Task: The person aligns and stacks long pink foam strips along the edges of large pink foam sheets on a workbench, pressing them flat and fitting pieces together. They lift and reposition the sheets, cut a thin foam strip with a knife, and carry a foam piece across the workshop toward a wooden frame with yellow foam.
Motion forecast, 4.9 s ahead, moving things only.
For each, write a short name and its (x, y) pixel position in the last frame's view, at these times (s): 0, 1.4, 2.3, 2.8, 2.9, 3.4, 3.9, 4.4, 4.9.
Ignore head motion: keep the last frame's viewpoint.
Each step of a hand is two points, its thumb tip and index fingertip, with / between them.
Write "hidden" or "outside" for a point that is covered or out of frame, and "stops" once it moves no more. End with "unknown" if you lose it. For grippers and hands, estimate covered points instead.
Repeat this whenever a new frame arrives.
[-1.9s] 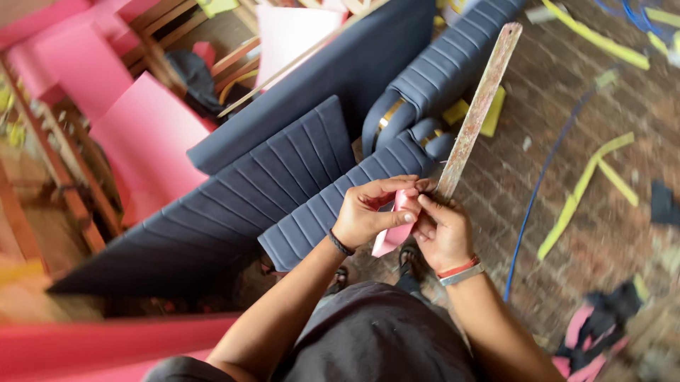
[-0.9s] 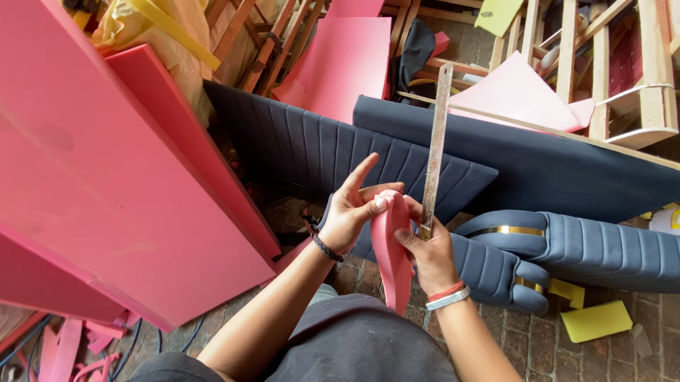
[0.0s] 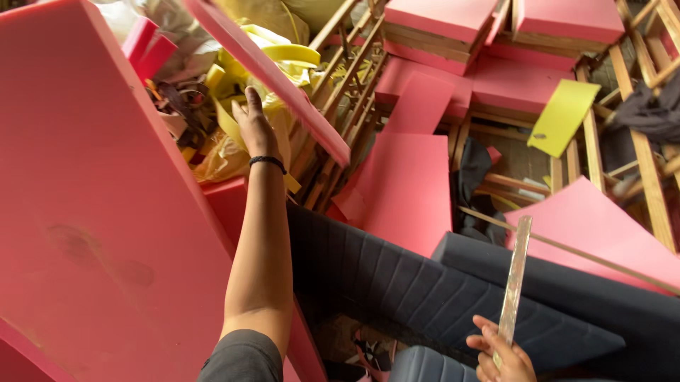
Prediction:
long metal knife blade: (514, 282) outside outside outside outside outside outside outside hidden
left hand: (247, 89)/(237, 97) (471, 353)/(471, 358) outside outside outside outside outside outside outside
right hand: (490, 330)/(477, 320) outside outside outside outside outside outside outside unknown

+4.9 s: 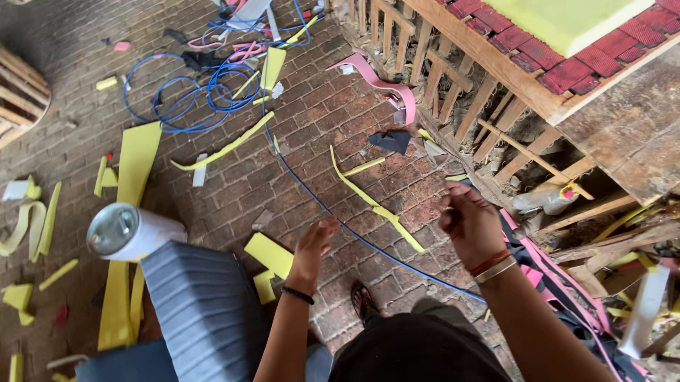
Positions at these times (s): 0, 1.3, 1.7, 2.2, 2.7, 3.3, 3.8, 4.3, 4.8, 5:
wooden frame with red webbing and yellow foam: (574, 32) (574, 32) outside outside outside outside outside outside outside outside
left hand: (320, 223)/(331, 219) (393, 32)/(397, 41) (390, 27)/(401, 33) outside outside outside outside (381, 8)/(390, 17) (377, 30)/(383, 36) (381, 48)/(388, 55)
right hand: (458, 192)/(449, 189) (466, 91)/(478, 89) (475, 99)/(477, 107) outside outside outside (488, 55)/(489, 54) (482, 116)/(502, 117) (464, 121)/(482, 118) (465, 126)/(473, 128)

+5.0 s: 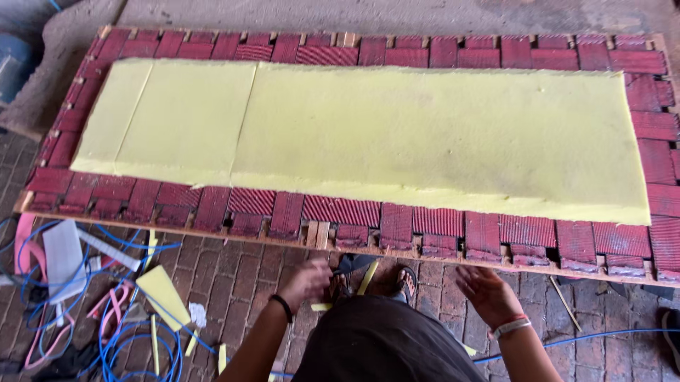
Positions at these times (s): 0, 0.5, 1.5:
left hand: (320, 268)/(327, 260) (380, 226)/(392, 207) (306, 252)/(336, 236)
right hand: (476, 277)/(471, 260) (468, 293)/(462, 284) (340, 210)/(318, 215)

